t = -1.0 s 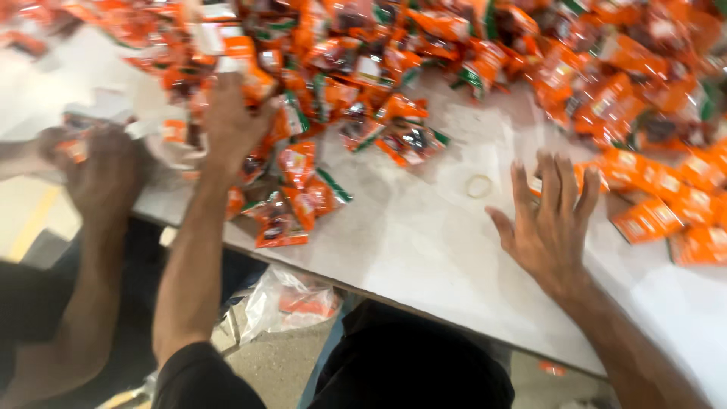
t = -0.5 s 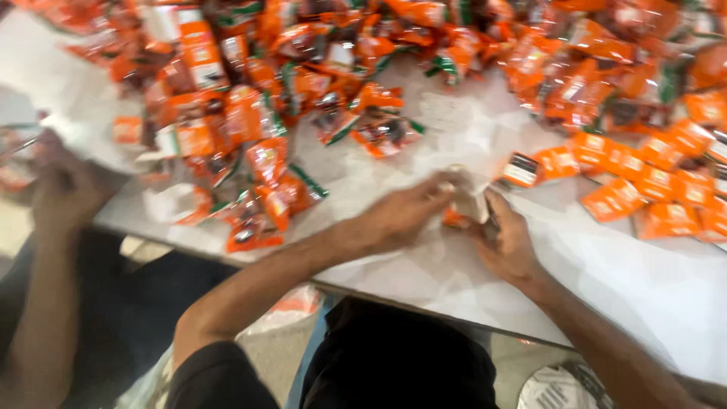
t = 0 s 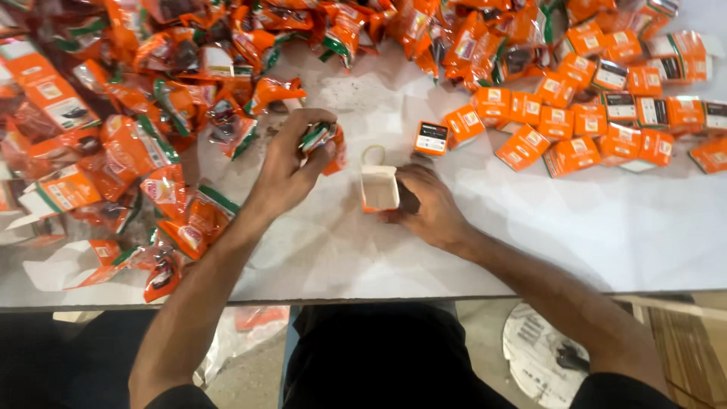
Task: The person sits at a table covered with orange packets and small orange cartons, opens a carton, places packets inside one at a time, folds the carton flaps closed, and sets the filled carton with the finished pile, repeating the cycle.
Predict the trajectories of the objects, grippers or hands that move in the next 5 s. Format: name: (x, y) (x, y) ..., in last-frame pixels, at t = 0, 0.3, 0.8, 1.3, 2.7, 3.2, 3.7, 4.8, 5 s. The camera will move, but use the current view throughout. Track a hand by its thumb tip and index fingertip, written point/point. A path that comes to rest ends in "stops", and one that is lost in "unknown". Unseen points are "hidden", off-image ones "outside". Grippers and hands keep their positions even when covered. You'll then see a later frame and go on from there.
small orange carton: (381, 190) (403, 202) (382, 193) (380, 190) (387, 152) (455, 105) stops
small orange carton: (62, 191) (62, 191) (62, 191) (62, 191) (62, 191) (67, 181) (366, 197) (373, 198) (374, 192)
small orange carton: (431, 140) (431, 140) (431, 140) (431, 140) hidden (474, 92) (494, 98) stops
orange and green plastic packet: (324, 144) (385, 195) (379, 193) (370, 194) hidden hidden hidden hidden hidden
orange and green plastic packet: (209, 214) (209, 214) (209, 214) (209, 214) (209, 214) (209, 214) hidden (373, 192) (372, 189)
left hand: (334, 151)/(333, 126) (373, 220)/(375, 203) (371, 190)/(363, 159) (358, 196)/(370, 183) (318, 234)/(322, 219) (91, 176)/(37, 167) (266, 219)/(242, 183) (371, 205)/(376, 189) (372, 195)/(357, 165)
right hand: (381, 220)/(389, 178) (381, 221)/(387, 176) (379, 220)/(391, 175) (376, 221)/(377, 184) (407, 171)/(404, 133) (436, 132)/(462, 75) (369, 225)/(372, 178) (374, 226)/(382, 186) (377, 224)/(383, 181)

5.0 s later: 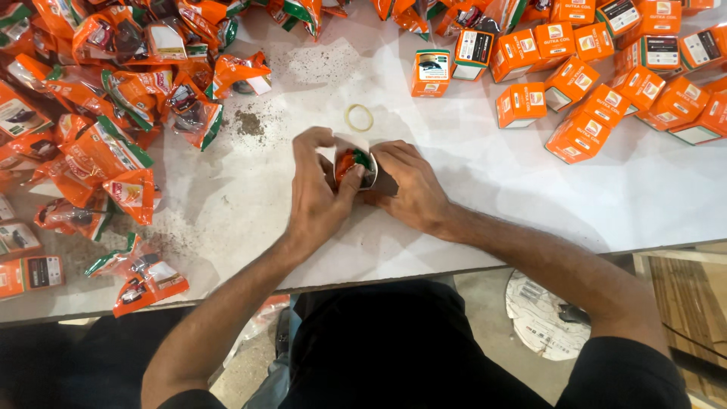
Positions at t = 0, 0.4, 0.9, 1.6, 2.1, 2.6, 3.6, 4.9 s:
small orange carton: (356, 168) (351, 163) (356, 167) (359, 170) (394, 113) (441, 78) stops
small orange carton: hidden hidden hidden hidden hidden (292, 9) (347, 142) (351, 153)
orange plastic packet: (241, 74) (241, 74) (241, 74) (241, 74) (241, 74) (286, 108) (363, 166) (351, 158)
left hand: (355, 172)/(336, 141) (352, 164)/(343, 163) (349, 165)/(353, 151) (361, 186)/(353, 175) (275, 93)/(264, 44) (284, 25)/outside (362, 184)/(352, 161) (350, 154)/(354, 132)
right hand: (364, 201)/(364, 155) (367, 195)/(361, 155) (367, 195)/(363, 171) (366, 193)/(390, 167) (390, 125)/(396, 85) (372, 146)/(392, 82) (383, 182)/(369, 137) (369, 179)/(360, 153)

